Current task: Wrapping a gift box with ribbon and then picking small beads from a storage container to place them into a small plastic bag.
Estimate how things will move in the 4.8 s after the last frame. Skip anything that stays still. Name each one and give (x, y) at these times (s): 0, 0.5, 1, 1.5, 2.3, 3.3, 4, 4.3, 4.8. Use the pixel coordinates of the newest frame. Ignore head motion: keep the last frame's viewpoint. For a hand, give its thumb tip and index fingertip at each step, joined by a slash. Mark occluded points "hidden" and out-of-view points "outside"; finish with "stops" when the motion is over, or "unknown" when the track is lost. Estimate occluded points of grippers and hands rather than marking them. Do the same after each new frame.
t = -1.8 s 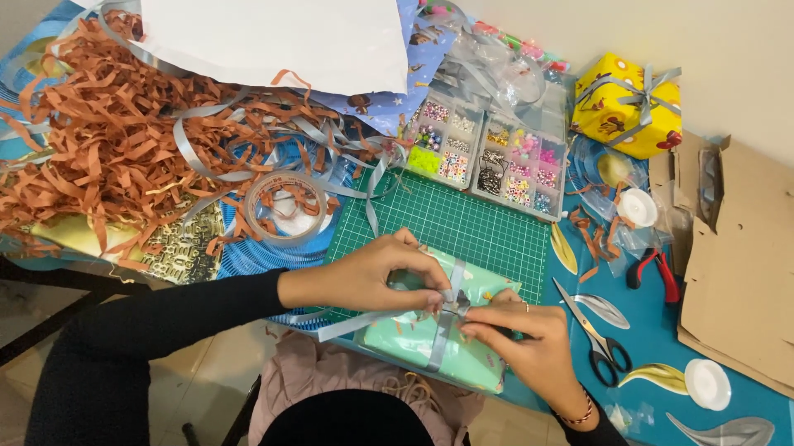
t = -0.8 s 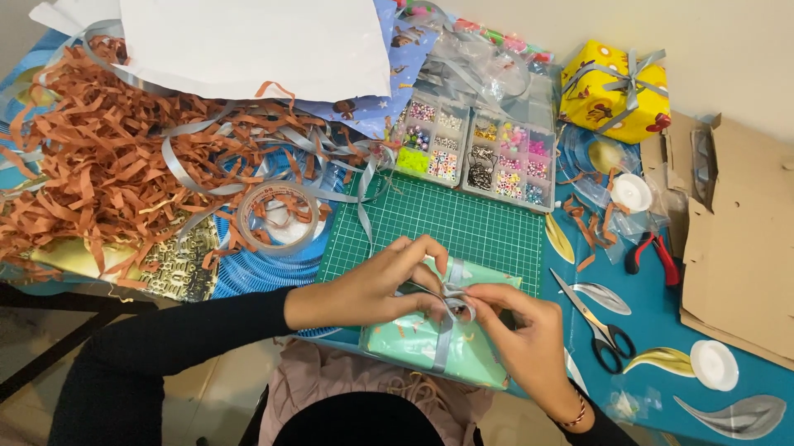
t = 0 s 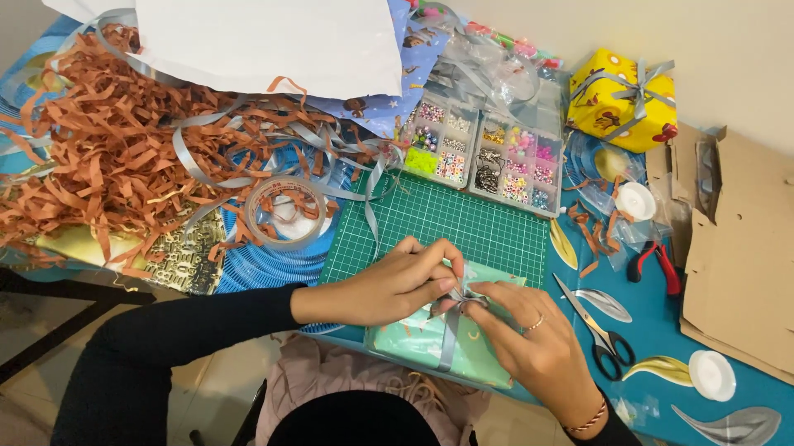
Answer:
silver ribbon bow: (460, 297) (462, 298) (457, 297) (457, 305) (452, 312) (464, 316) (462, 319) (465, 314) (459, 318)
left hand: (453, 278)/(456, 286) (470, 287)/(468, 272) (466, 284)/(475, 263) (464, 268)/(475, 259) (465, 245)/(493, 243) (381, 290)/(399, 238) (382, 290)/(402, 237) (380, 278)/(402, 236) (364, 275)/(399, 232)
right hand: (481, 317)/(468, 305) (476, 324)/(472, 305) (468, 323)/(460, 311) (447, 363)/(450, 357) (444, 393)/(425, 390) (549, 337)/(537, 278) (551, 342)/(535, 276) (559, 332)/(533, 274) (548, 332)/(523, 271)

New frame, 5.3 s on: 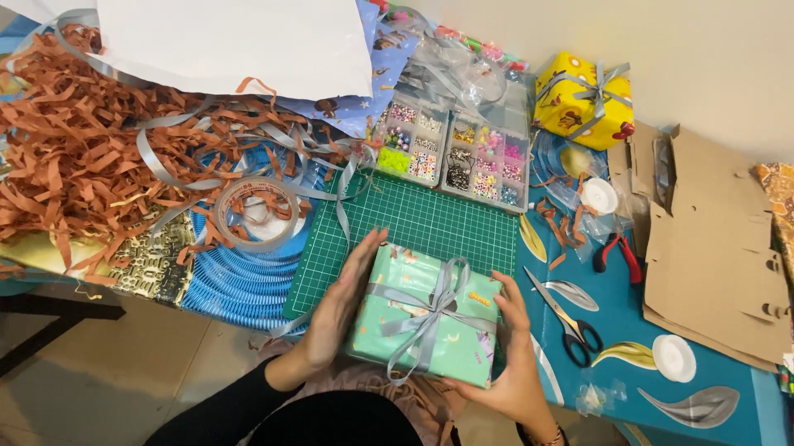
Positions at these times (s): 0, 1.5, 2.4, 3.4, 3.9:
mint green wrapped gift box: (427, 315) (614, 59) stops
silver ribbon bow: (435, 312) (632, 40) stops
small clear plastic bag: hidden hidden (504, 112) (481, 124) (446, 195)
left hand: (347, 269)/(370, 227) (343, 259)/(333, 246) (366, 262)/(369, 255) (453, 208)/(456, 197) (443, 222)/(446, 175)
right hand: (449, 379)/(496, 292) (421, 251)/(415, 236) (514, 110)/(504, 106) (485, 116)/(486, 110) (447, 197)/(451, 204)

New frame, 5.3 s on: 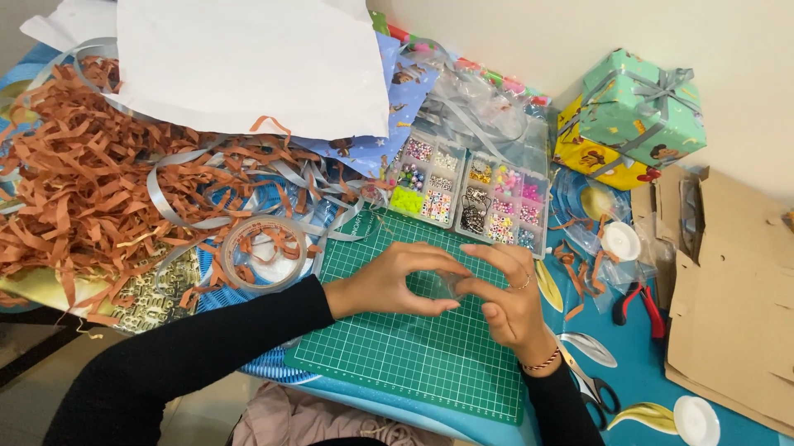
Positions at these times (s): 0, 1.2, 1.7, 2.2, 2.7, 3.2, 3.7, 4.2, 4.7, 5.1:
small clear plastic bag: (447, 284) (440, 270) (447, 267) stops
small pale yellow bead: hidden hidden hidden hidden hidden hidden hidden (486, 234) (457, 253) (437, 265)
left hand: (455, 309)/(467, 277) (453, 288)/(464, 254) (460, 287)/(469, 257) (460, 289)/(469, 250) (461, 287)/(470, 245) (460, 283)/(469, 241) (460, 283)/(467, 242) stops
right hand: (485, 311)/(454, 290) (532, 222)/(504, 229) (544, 231)/(538, 227) (507, 227)/(499, 217) (501, 226)/(495, 221) (505, 226)/(497, 222) (505, 227)/(501, 222) (495, 238)/(487, 232) (469, 255)/(458, 252) (471, 252)/(457, 252)

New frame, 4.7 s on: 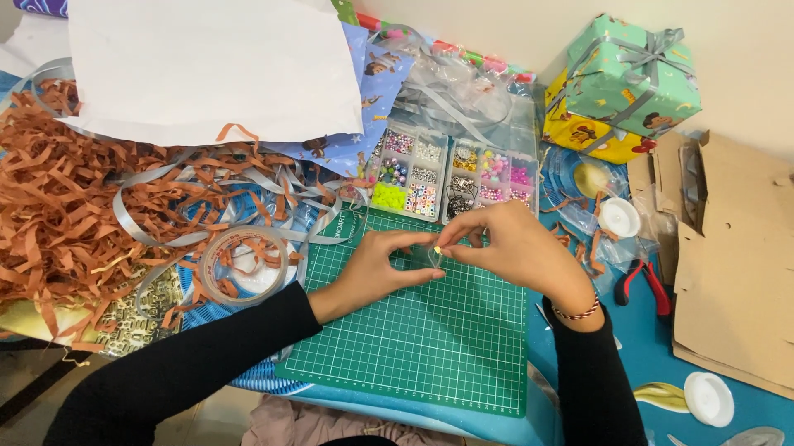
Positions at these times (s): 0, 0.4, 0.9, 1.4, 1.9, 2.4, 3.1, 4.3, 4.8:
small pale yellow bead: (437, 249) (419, 262) hidden hidden hidden hidden hidden hidden hidden
left hand: (441, 278)/(444, 239) (441, 279)/(443, 238) (442, 278)/(444, 238) (443, 279)/(444, 237) (446, 276)/(448, 241) (449, 281)/(451, 245) (441, 278)/(438, 240) (443, 273)/(451, 256) (440, 280)/(449, 253)
right hand: (449, 250)/(437, 247) (451, 246)/(437, 247) (448, 243)/(438, 245) (448, 245)/(443, 250) (448, 246)/(449, 261) (445, 250)/(453, 264) (444, 247)/(447, 257) (522, 202)/(534, 231) (503, 205)/(509, 225)

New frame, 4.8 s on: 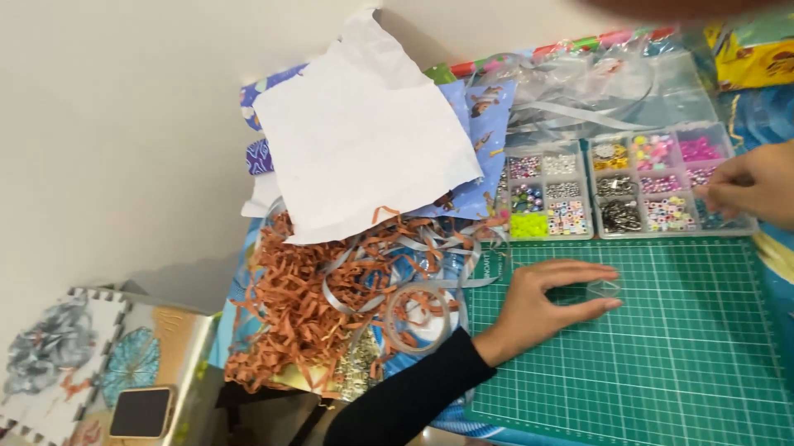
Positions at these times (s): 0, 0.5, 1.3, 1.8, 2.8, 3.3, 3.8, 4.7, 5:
small clear plastic bag: (599, 290) (597, 281) (591, 281) (592, 281) (595, 288) (599, 282) (611, 283) (592, 276) (590, 276)
small pale yellow bead: hidden hidden (585, 290) (586, 289) (587, 299) (593, 291) (606, 292) (589, 284) (583, 281)
left hand: (611, 309)/(616, 277) (614, 301)/(614, 263) (609, 299)/(608, 259) (612, 302)/(608, 259) (603, 313)/(607, 270) (598, 306)/(604, 263) (625, 304)/(625, 266) (604, 296)/(600, 253) (606, 295)/(602, 254)
right hand: (695, 191)/(715, 212) (700, 173)/(708, 188) (689, 175)/(700, 182) (696, 217)/(683, 207) (671, 221)/(669, 220) unknown

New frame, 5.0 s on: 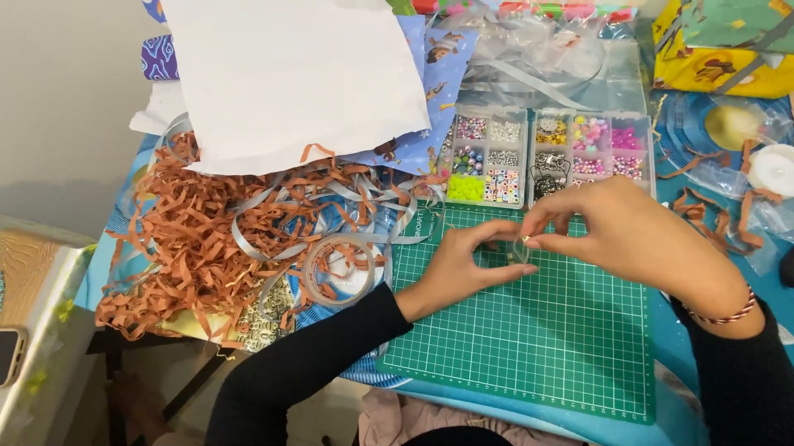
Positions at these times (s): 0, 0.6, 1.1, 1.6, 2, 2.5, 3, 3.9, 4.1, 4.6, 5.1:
left hand: (529, 272)/(532, 231) (530, 275)/(538, 250) (531, 273)/(538, 242) stops
right hand: (532, 247)/(521, 239) (607, 185)/(603, 183) (587, 198)/(613, 207) (599, 197)/(623, 207) (601, 184)/(596, 196) (532, 248)/(528, 244) (600, 194)/(590, 189) (589, 198)/(588, 200) (591, 193)/(579, 200) (580, 200)/(583, 200) (585, 201)/(586, 203)

